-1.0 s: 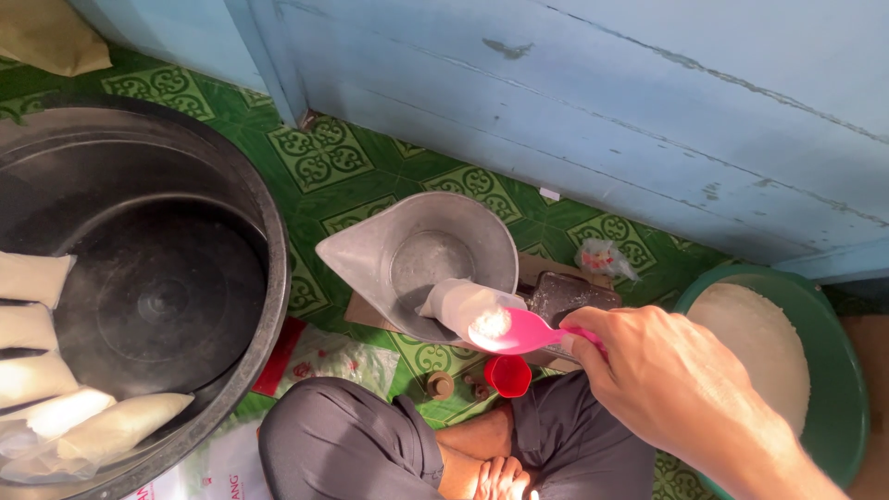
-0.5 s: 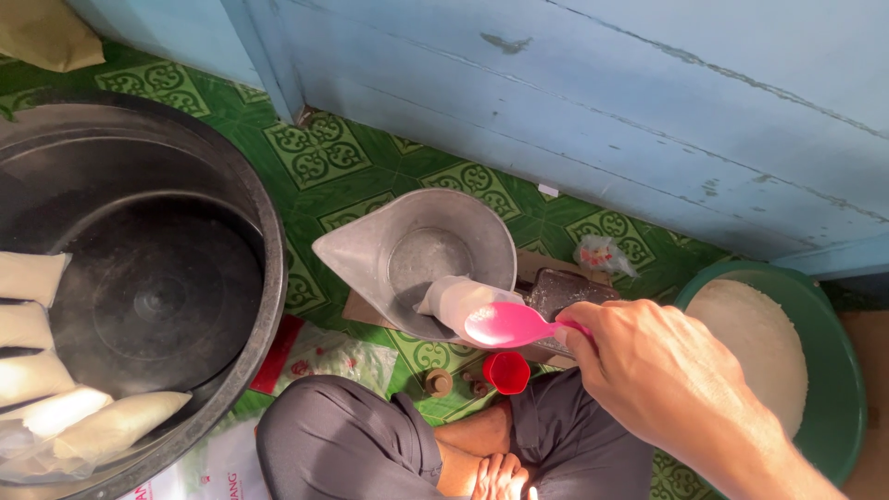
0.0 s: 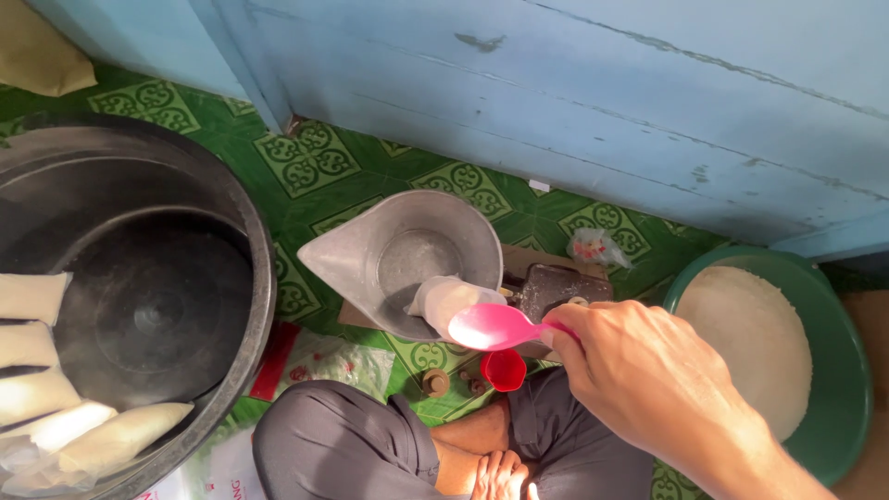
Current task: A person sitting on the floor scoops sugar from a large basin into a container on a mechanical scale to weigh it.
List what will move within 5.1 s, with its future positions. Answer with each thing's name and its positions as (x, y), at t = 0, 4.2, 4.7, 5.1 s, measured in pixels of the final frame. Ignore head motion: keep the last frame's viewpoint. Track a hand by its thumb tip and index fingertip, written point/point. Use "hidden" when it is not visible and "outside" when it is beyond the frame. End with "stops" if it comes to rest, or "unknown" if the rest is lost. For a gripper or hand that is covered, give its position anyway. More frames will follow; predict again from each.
pink plastic spoon: (513, 328) (675, 391) (549, 349) (525, 333)
left hand: (537, 480)/(522, 479) (554, 488)/(543, 475) (545, 481)/(529, 478) (542, 476)/(525, 475)
right hand: (558, 331)/(569, 354) (744, 433)/(715, 400) (605, 366)/(586, 353) (571, 342)/(557, 335)

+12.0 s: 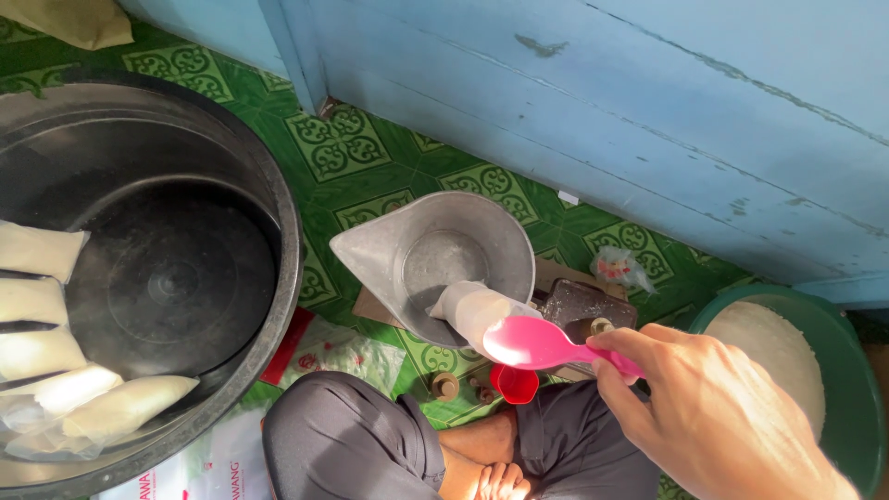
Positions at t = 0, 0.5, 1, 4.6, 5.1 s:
pink plastic spoon: (554, 349) (577, 357) (751, 375) (695, 409) (570, 369)
right hand: (601, 366)/(593, 348) (632, 384)/(614, 359) (803, 429)/(800, 411) (762, 463)/(737, 431) (625, 395)/(603, 371)

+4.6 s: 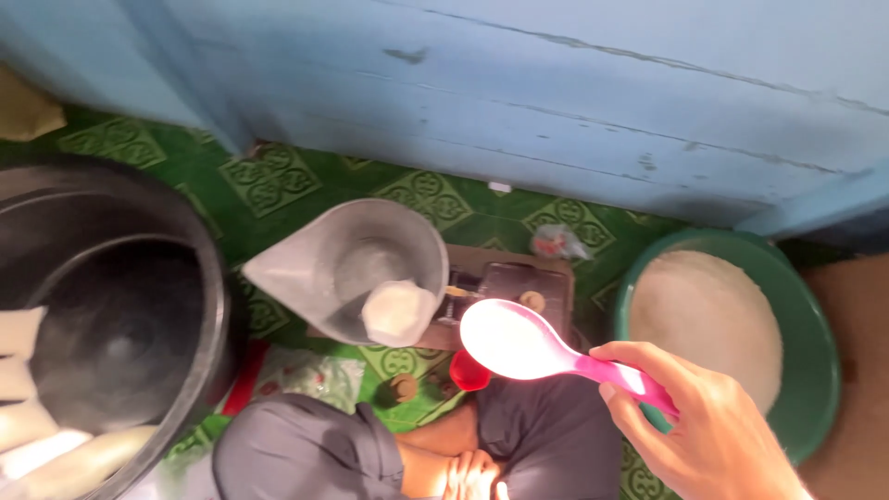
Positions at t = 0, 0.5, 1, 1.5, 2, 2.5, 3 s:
pink plastic spoon: (556, 356) (433, 340) (409, 323) (410, 331) (406, 330) (398, 328) (434, 330)
right hand: (612, 392)/(595, 368) (473, 353)/(466, 337) (446, 334)/(443, 325) (442, 338)/(446, 330) (434, 334)/(442, 330) (424, 333)/(432, 334) (478, 342)/(471, 334)

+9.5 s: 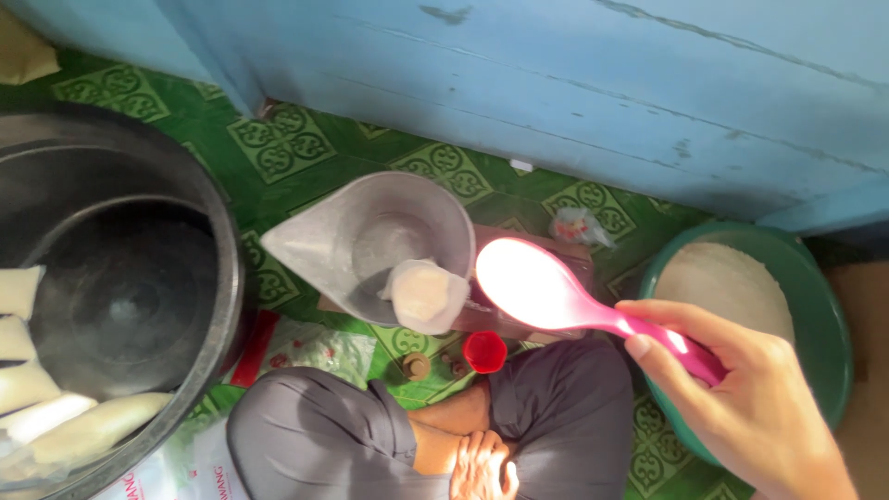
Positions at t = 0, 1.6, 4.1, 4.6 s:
pink plastic spoon: (581, 308) (681, 335) (473, 310) (464, 304)
right hand: (640, 343)/(624, 320) (690, 371)/(684, 355) (517, 328)/(503, 310) (503, 322)/(496, 307)

